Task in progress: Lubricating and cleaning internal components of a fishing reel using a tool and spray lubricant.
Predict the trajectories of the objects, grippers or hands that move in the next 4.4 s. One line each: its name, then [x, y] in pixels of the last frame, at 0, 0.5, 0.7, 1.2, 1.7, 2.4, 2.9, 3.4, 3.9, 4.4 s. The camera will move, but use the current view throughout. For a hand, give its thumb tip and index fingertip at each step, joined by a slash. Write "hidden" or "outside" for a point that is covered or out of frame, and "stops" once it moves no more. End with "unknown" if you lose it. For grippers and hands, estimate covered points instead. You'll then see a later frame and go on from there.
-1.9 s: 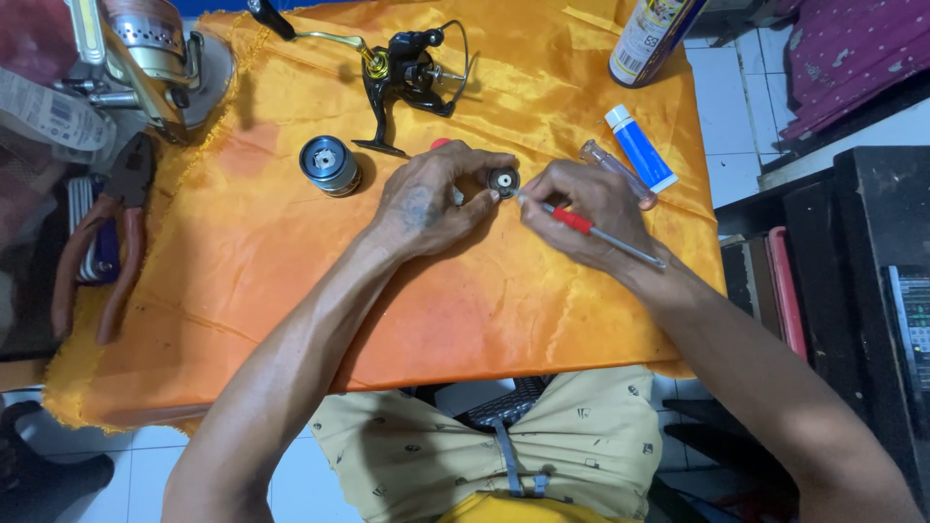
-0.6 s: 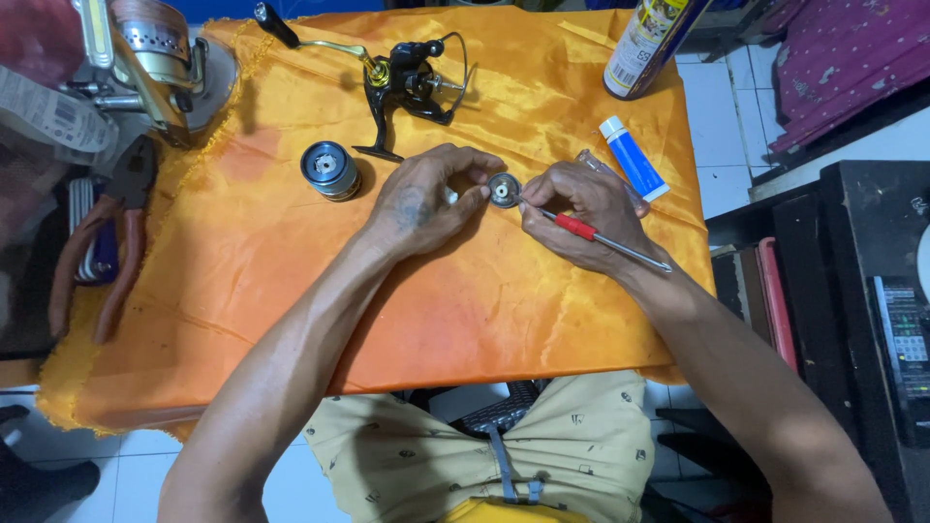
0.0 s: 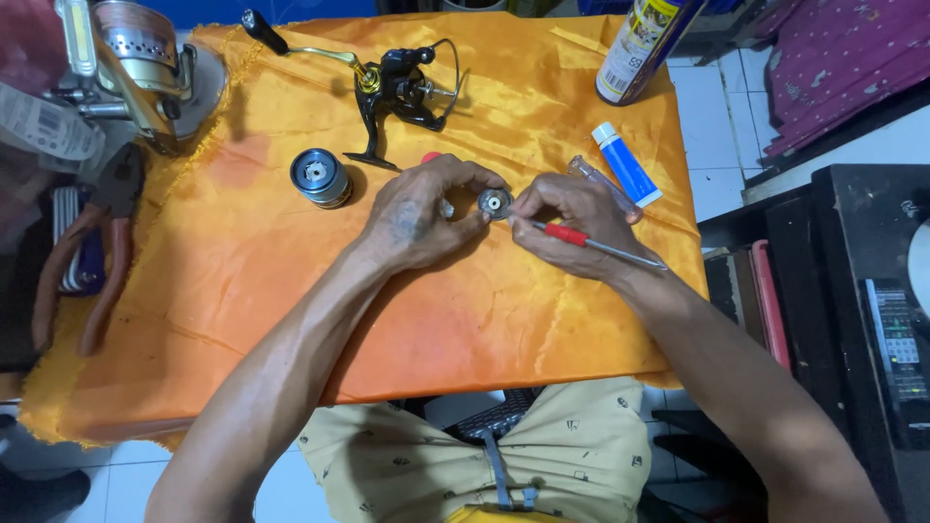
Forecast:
right hand: [513, 225]/[527, 220] [518, 212]/[535, 208] [516, 219]/[530, 215] [507, 226]/[523, 220] [519, 215]/[537, 209] [514, 214]/[530, 213] [512, 226]/[526, 219] [519, 209]/[535, 207] [512, 225]/[525, 216] [527, 197]/[542, 196]

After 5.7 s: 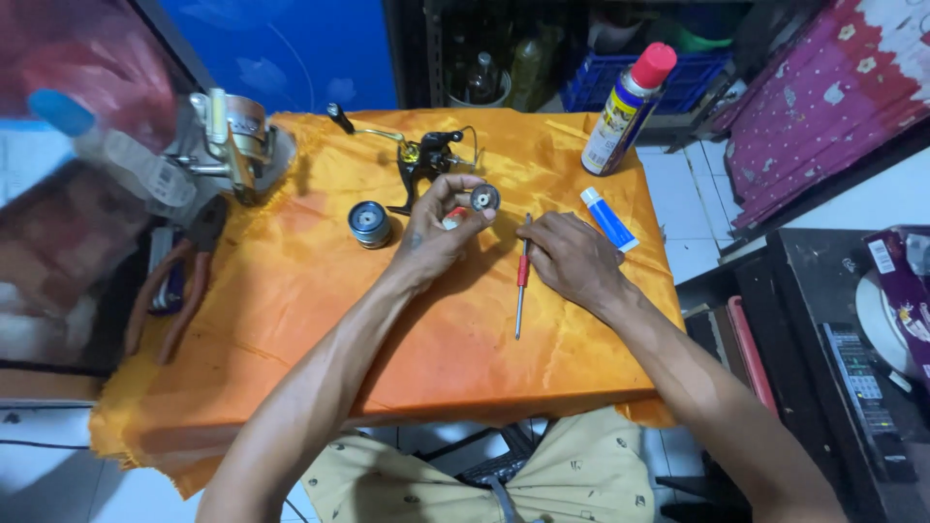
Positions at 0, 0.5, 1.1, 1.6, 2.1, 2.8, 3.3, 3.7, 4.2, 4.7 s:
round black drag knob: [484, 198] [462, 176] [468, 179] [499, 193] [505, 210] [494, 224] [493, 215] [498, 201] stops
crumpled white tissue: [450, 222] [470, 212] [496, 200] [516, 182] [524, 208] [515, 222] [516, 216] [519, 207] stops
left hand: [495, 213]/[481, 183] [471, 180]/[463, 170] [477, 190]/[464, 181] [496, 210]/[504, 184] [488, 205]/[504, 218] [481, 199]/[502, 220] [468, 189]/[480, 222] [481, 203]/[483, 209] [485, 204]/[495, 193] [483, 204]/[493, 199]
right hand: [535, 242]/[524, 234] [466, 246]/[465, 221] [503, 209]/[506, 196] [516, 195]/[514, 168] [516, 214]/[508, 191] [503, 231]/[487, 206] [501, 225]/[493, 210] [515, 207]/[504, 197] [509, 202]/[504, 178] [511, 205]/[501, 192]

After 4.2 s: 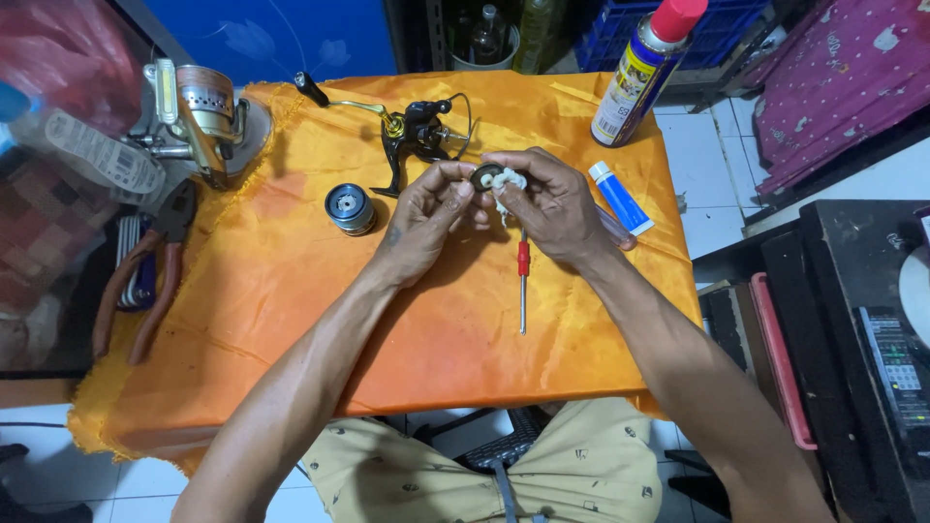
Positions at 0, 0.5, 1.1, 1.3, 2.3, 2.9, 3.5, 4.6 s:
round black drag knob: [487, 179] [486, 181] [480, 183] [481, 190] [482, 179] [490, 199] [488, 209] hidden
thin metal tool with red grip: [523, 266] [523, 266] [523, 266] [523, 266] [523, 266] [523, 266] [523, 266] [478, 264]
crumpled white tissue: [507, 187] [507, 192] [500, 197] [503, 196] [503, 189] [528, 161] [539, 183] [507, 185]
left hand: [468, 187]/[479, 173] [466, 187]/[479, 180] [460, 180]/[478, 180] [460, 182]/[479, 190] [478, 191]/[483, 162] [481, 201]/[493, 189] [479, 212]/[488, 196] [497, 212]/[496, 224]
right hand: [494, 184]/[487, 157] [496, 187]/[485, 172] [496, 186]/[479, 152] [484, 191]/[468, 166] [496, 174]/[490, 139] [510, 155]/[510, 140] [525, 193]/[530, 173] [501, 169]/[500, 156]

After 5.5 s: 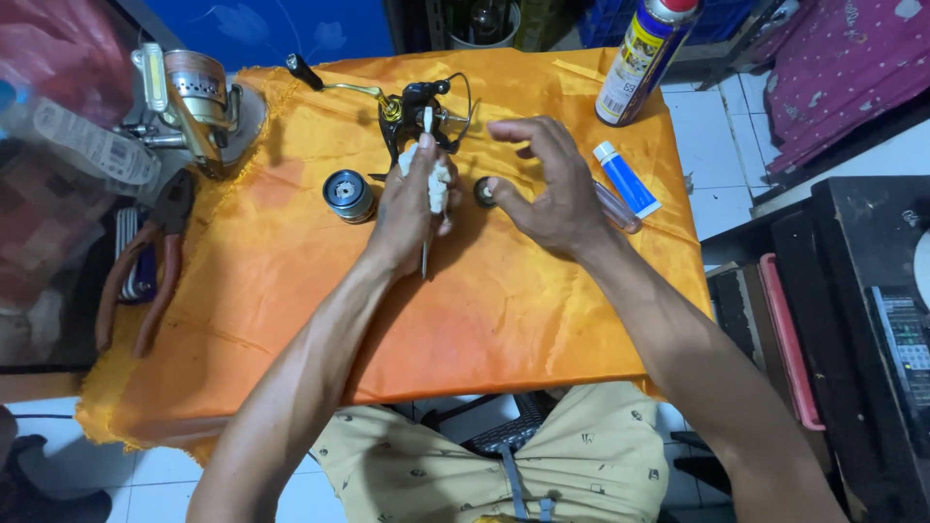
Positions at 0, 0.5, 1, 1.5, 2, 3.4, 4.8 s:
round black drag knob: [485, 192] [480, 178] [473, 171] [484, 169] [482, 180] [485, 174] [498, 181]
thin metal tool with red grip: [426, 203] [426, 207] [447, 222] [441, 203] [439, 193] [438, 175] [439, 200]
crumpled white tissue: [433, 179] [435, 204] [456, 210] [450, 189] [457, 180] [455, 177] [480, 176]
left hand: [425, 133]/[452, 170] [421, 139]/[441, 177] [447, 130]/[482, 181] [447, 153]/[483, 133] [473, 167]/[485, 169] [477, 169]/[465, 164] [474, 183]/[482, 162]
right hand: [489, 181]/[491, 126] [468, 195]/[470, 155] [467, 189]/[498, 103] [474, 185]/[503, 126] [478, 193]/[501, 139] [478, 190]/[481, 152] [521, 158]/[490, 171]

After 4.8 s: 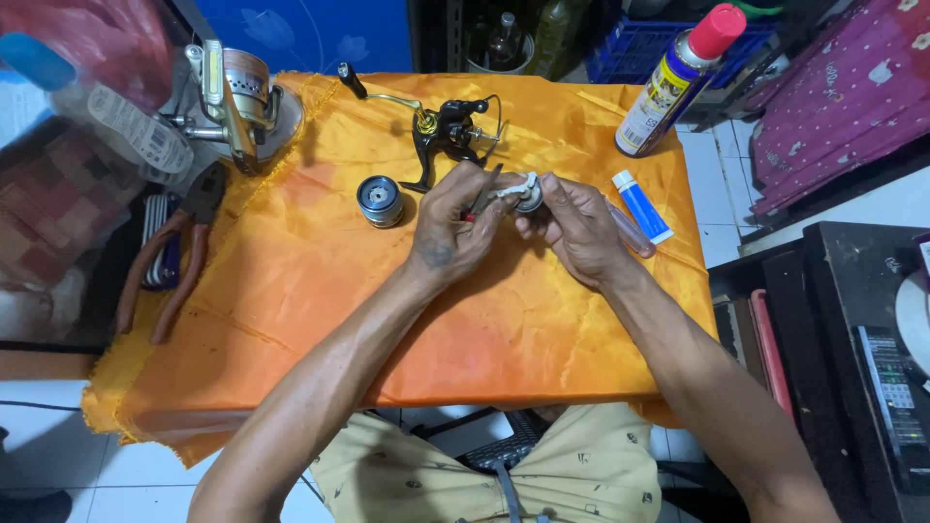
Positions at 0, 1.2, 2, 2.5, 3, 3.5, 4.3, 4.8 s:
round black drag knob: [526, 196] [506, 185] [500, 169] [490, 170] [465, 161] [451, 162] [438, 162] [451, 162]
thin metal tool with red grip: [475, 208] [474, 232] [472, 222] [464, 224] [456, 222] [452, 228] stops
crumpled white tissue: [517, 189] [489, 215] [487, 198] [476, 201] [458, 194] [448, 197] [439, 197] [449, 197]
red spray can cap: [716, 30] [716, 30] [716, 30] [759, 17] [669, 173] [662, 179] hidden hidden
left hand: [511, 194]/[521, 176] [484, 159]/[504, 174] [476, 156]/[515, 157] [468, 156]/[507, 147] [439, 139]/[486, 137] [423, 141]/[474, 135] [409, 141]/[467, 141] [426, 140]/[480, 142]
right hand: [550, 177]/[518, 186] [523, 187]/[507, 170] [666, 48]/outside [718, 34]/outside [646, 189]/[663, 156] [651, 180]/[693, 142] [616, 174]/[615, 178] [601, 164]/[604, 170]

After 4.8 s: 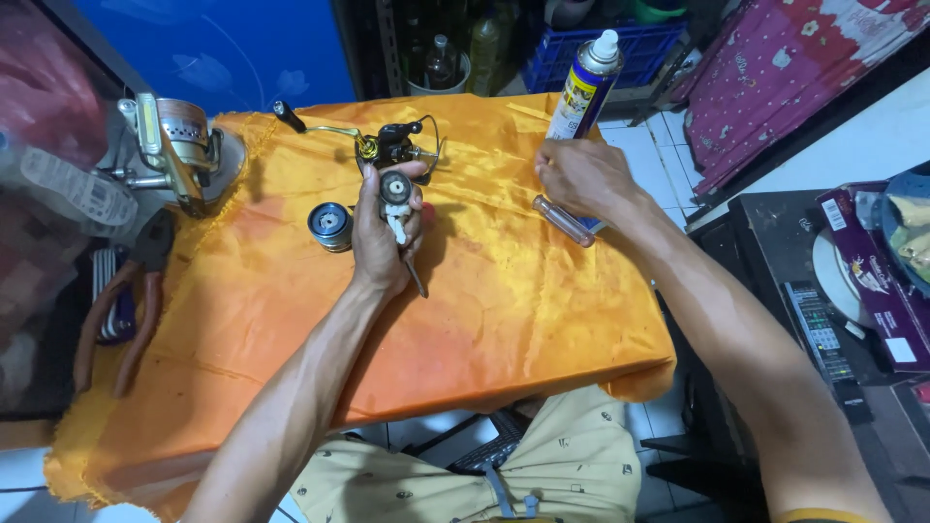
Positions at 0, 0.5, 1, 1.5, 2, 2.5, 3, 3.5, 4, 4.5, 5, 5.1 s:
round black drag knob: [394, 186] [408, 193] [404, 189] [419, 192] [425, 192] [429, 194] [429, 194] [429, 194] [437, 198] [468, 231] stops
crumpled white tissue: [397, 219] [406, 224] [405, 220] [415, 219] [422, 220] [425, 221] [425, 221] [425, 220] [427, 225] [441, 230] [436, 223] [431, 219]
spray lubricant can: [583, 93] [583, 93] [613, 65] [483, 231] [486, 232] [488, 233] [488, 232] [489, 227] [526, 150] [572, 103] [574, 95] [574, 95]
left hand: [366, 168]/[419, 164] [378, 173]/[432, 169] [379, 169]/[431, 163] [392, 167]/[431, 171] [400, 166]/[435, 173] [404, 169]/[438, 175] [406, 171]/[438, 176] [402, 168]/[436, 176] [413, 176]/[458, 178] [457, 217]/[463, 233] [459, 221]/[461, 224] [451, 216]/[461, 217]
right hand: [541, 170]/[546, 175] [595, 101]/[658, 24] [582, 84]/outside [439, 240]/[418, 169] [445, 238]/[422, 168] [448, 239]/[423, 167] [450, 240]/[426, 170] [455, 234]/[431, 166] [494, 138]/[504, 67] [549, 97]/[606, 24] [549, 138]/[605, 76] [516, 173]/[542, 126]

